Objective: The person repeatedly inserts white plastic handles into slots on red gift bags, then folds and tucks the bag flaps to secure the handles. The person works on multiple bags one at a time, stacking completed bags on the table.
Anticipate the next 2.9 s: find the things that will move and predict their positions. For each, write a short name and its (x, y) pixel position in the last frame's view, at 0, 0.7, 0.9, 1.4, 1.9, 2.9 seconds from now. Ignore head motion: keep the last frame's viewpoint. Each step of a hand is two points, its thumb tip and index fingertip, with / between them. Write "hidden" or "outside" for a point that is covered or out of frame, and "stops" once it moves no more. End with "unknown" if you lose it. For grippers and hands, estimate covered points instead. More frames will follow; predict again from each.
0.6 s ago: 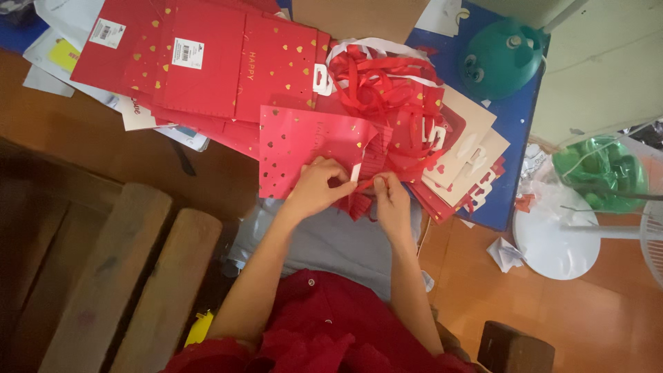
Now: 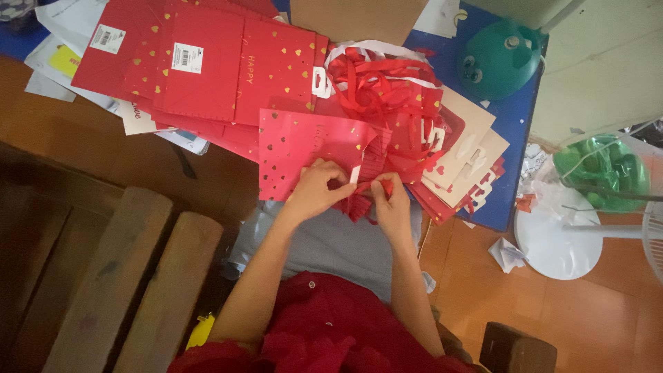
red ribbon handle: (383, 188) (384, 192) (381, 195) (382, 192) (376, 197) (375, 200)
left hand: (353, 188)/(344, 187) (353, 188)/(345, 188) (352, 187)/(345, 187) (353, 187)/(345, 187) (353, 186)/(345, 186) (347, 200)/(347, 191)
right hand: (374, 181)/(375, 181) (369, 184)/(372, 181) (360, 193)/(364, 182) (368, 185)/(369, 183) (359, 193)/(362, 190) (359, 194)/(362, 188)

